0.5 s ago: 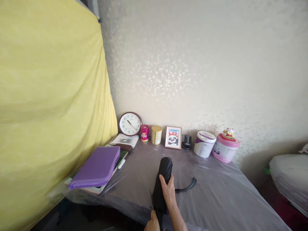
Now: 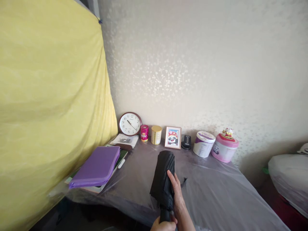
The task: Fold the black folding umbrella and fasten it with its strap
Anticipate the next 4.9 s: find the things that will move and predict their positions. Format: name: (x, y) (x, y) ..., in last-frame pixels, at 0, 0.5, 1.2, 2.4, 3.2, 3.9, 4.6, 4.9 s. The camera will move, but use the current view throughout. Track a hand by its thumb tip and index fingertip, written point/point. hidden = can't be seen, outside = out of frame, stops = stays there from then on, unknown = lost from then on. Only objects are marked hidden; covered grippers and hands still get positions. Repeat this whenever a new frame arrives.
black folding umbrella: (163, 182) (165, 183) (168, 186) (169, 192) (169, 193) (170, 192) (171, 186) (167, 182)
right hand: (170, 173)/(169, 170) (167, 173)/(174, 167) (169, 174)/(171, 169) (172, 176)/(170, 173) (173, 177)/(168, 179) (173, 178)/(168, 180) (170, 177)/(170, 176) (168, 177)/(170, 178)

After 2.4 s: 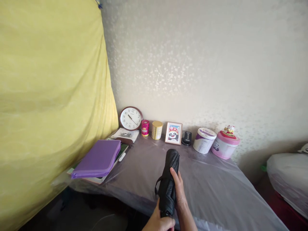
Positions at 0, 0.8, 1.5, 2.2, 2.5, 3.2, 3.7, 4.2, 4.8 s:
black folding umbrella: (168, 185) (169, 186) (170, 185) (171, 179) (166, 176) (164, 177) (165, 177) (164, 178) (163, 180)
left hand: (175, 222)/(172, 200) (173, 223)/(173, 203) (170, 220)/(167, 194) (165, 200)/(158, 175) (160, 193)/(160, 173) (158, 193)/(162, 176) (158, 194)/(164, 179) (158, 194)/(160, 180) (153, 203)/(154, 181)
right hand: (172, 170)/(171, 167) (174, 171)/(168, 173) (174, 172)/(168, 174) (170, 171)/(170, 170) (168, 171)/(170, 172) (170, 178)/(168, 177) (169, 182)/(168, 181) (163, 174)/(161, 174) (174, 173)/(174, 173)

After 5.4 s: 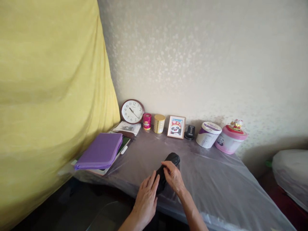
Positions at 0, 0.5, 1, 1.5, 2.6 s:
right hand: (166, 168)/(161, 163) (165, 169)/(159, 164) (165, 169)/(160, 169) (185, 180)/(183, 177) (192, 182)/(188, 180)

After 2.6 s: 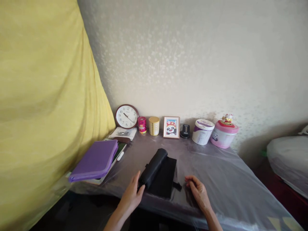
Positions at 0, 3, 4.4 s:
black folding umbrella: hidden (169, 168) (174, 175)
right hand: (189, 180)/(186, 179) (185, 178)/(181, 177) (186, 167)/(180, 162)

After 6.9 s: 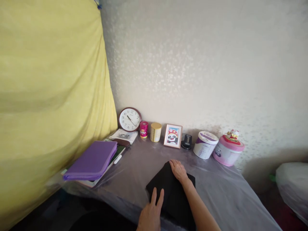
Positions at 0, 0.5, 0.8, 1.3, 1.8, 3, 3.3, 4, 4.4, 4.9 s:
left hand: (151, 218)/(162, 190) (153, 218)/(163, 190) (153, 218)/(163, 190) (152, 220)/(159, 192) (154, 214)/(156, 194) (154, 220)/(161, 188) (154, 222)/(160, 188) (153, 220)/(159, 189) (155, 220)/(159, 189) (153, 221)/(159, 193)
right hand: (172, 162)/(170, 161) (193, 187)/(193, 186) (190, 191)/(189, 189) (168, 169)/(166, 167) (162, 172)/(161, 169) (161, 172)/(158, 173) (164, 163)/(162, 166) (193, 185)/(189, 187) (186, 188)/(183, 186) (166, 170)/(165, 168)

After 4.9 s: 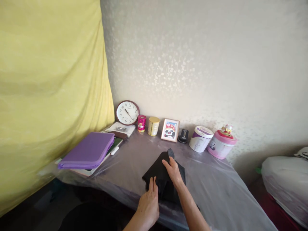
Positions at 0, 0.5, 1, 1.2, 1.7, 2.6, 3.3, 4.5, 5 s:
left hand: (151, 205)/(156, 181) (153, 198)/(153, 181) (163, 196)/(165, 179) (158, 197)/(163, 179) (157, 201)/(161, 178) (152, 204)/(159, 176) (152, 200)/(157, 175) (153, 198)/(154, 179) (159, 196)/(164, 179)
right hand: (163, 160)/(162, 158) (159, 163)/(161, 159) (155, 167)/(152, 170) (159, 170)/(154, 169) (162, 158)/(158, 159) (188, 175)/(185, 177) (185, 171)/(184, 173) (160, 156)/(161, 154) (158, 162)/(154, 160)

